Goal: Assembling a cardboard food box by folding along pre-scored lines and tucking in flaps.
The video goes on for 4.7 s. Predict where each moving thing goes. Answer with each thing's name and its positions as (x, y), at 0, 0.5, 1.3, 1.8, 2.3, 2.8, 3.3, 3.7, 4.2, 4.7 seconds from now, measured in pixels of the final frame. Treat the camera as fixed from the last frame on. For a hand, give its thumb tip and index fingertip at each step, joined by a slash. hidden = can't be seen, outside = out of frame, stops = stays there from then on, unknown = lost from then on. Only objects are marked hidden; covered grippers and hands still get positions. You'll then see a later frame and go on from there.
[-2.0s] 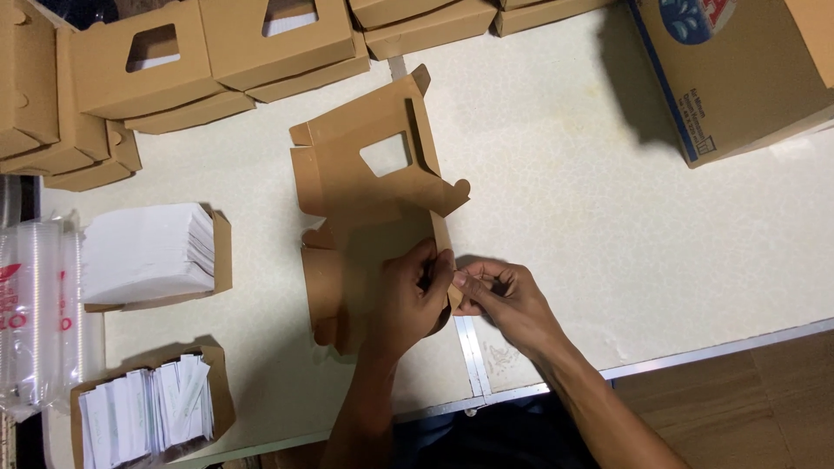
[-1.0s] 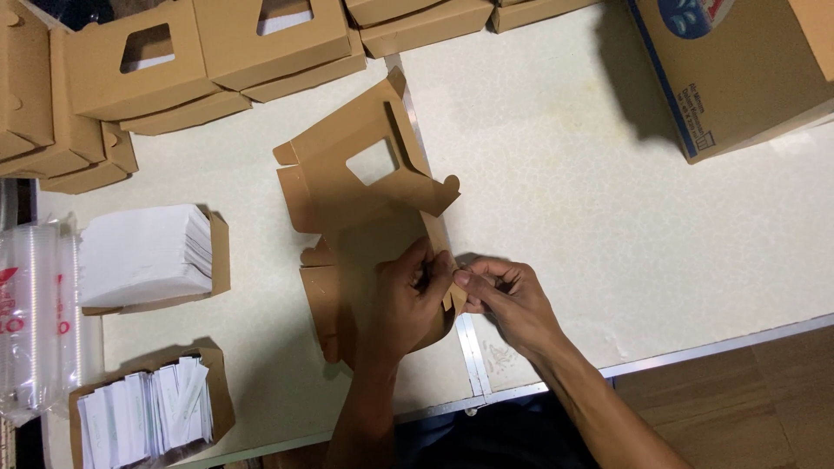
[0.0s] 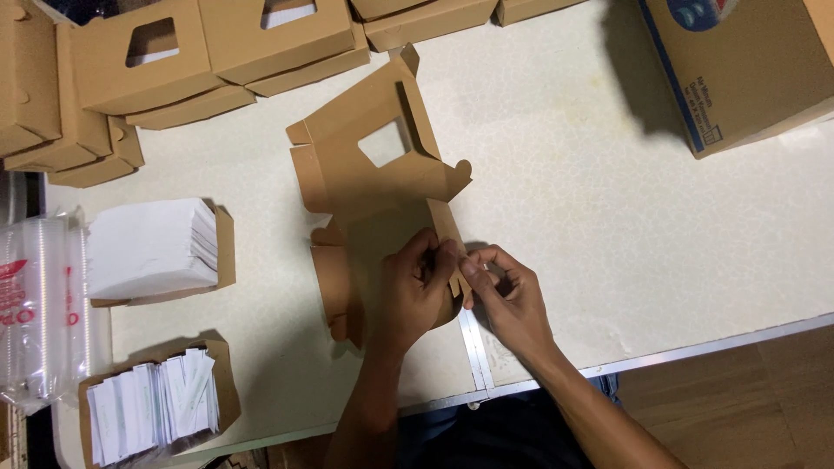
brown cardboard food box with window: (380, 205) (378, 207) (386, 205) (373, 208) (392, 210) (391, 218) (420, 219) (425, 223) (434, 214) (437, 205)
left hand: (447, 246)/(438, 272) (440, 249)/(433, 279) (438, 246)/(440, 263) (472, 285)/(471, 269) (505, 276)/(500, 263) (499, 277)/(498, 248) (349, 312)/(369, 274) (429, 309)/(431, 306) (475, 288)/(477, 260) (481, 251)/(478, 219)
right hand: (467, 264)/(462, 271) (462, 269)/(460, 275) (463, 269)/(463, 266) (467, 284)/(460, 255) (486, 288)/(495, 255) (494, 285)/(496, 264) (543, 266)/(556, 218) (595, 223)/(608, 192) (524, 289)/(530, 292) (577, 250)/(565, 245)

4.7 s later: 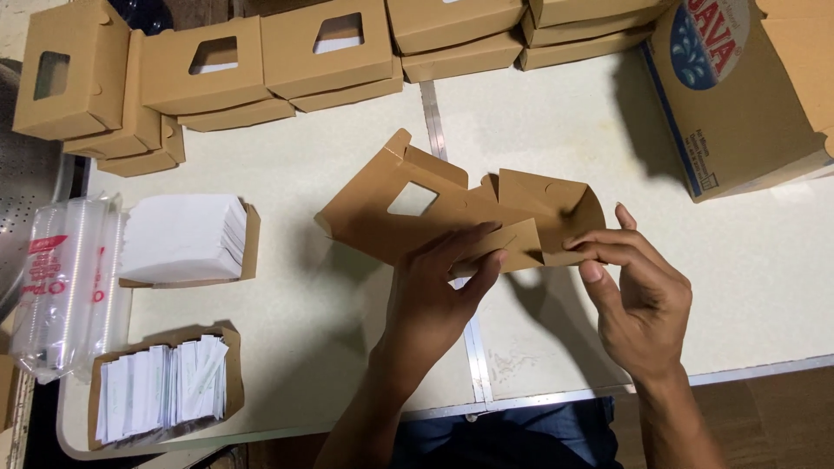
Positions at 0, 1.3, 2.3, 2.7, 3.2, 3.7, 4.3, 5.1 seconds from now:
brown cardboard food box with window: (463, 212) (468, 197) (450, 221) (447, 221) (447, 215) (448, 215) (446, 223) (434, 228)
left hand: (499, 256)/(498, 228) (523, 251)/(530, 247) (524, 259)/(526, 256) (527, 256)/(531, 251) (528, 258)/(516, 259) (533, 274)/(518, 271) (522, 259)/(533, 227) (518, 248)/(530, 247)
right hand: (586, 262)/(575, 258) (555, 266)/(579, 275) (540, 269)/(549, 265) (544, 273)/(548, 271) (535, 283)/(537, 276) (538, 287)/(537, 277) (540, 284)/(538, 275) (529, 269)/(560, 232)

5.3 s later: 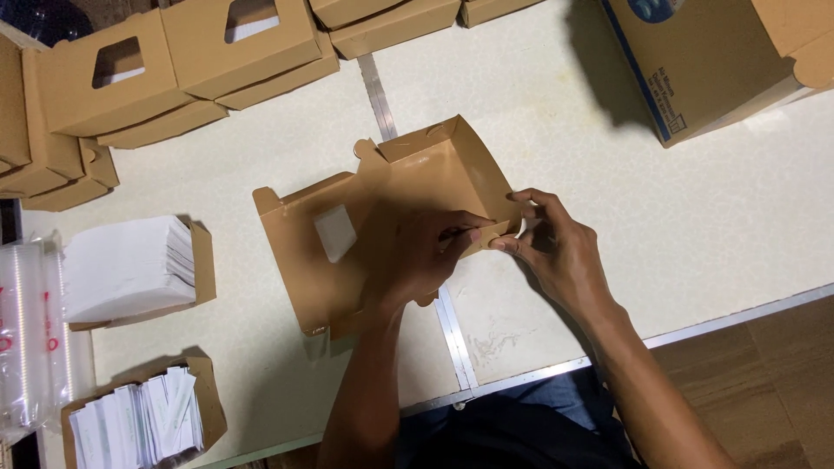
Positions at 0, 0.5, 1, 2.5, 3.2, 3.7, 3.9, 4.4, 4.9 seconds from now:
brown cardboard food box with window: (384, 223) (388, 215) (395, 208) (397, 209) (379, 206) (386, 208) (386, 209) (409, 191) (418, 188)
left hand: (471, 233)/(484, 232) (466, 228)/(482, 222) (461, 213)/(476, 196) (466, 214)/(481, 189) (489, 217)/(480, 182) (486, 208)/(486, 175) (485, 209)/(487, 179) (470, 215)/(461, 219) (470, 221)/(465, 223)
right hand: (498, 247)/(516, 199) (492, 235)/(529, 174) (510, 207)/(516, 166) (502, 202)/(513, 160) (509, 198)/(517, 146) (497, 205)/(494, 164) (494, 209)/(498, 160) (504, 221)/(511, 189) (508, 205)/(514, 172)

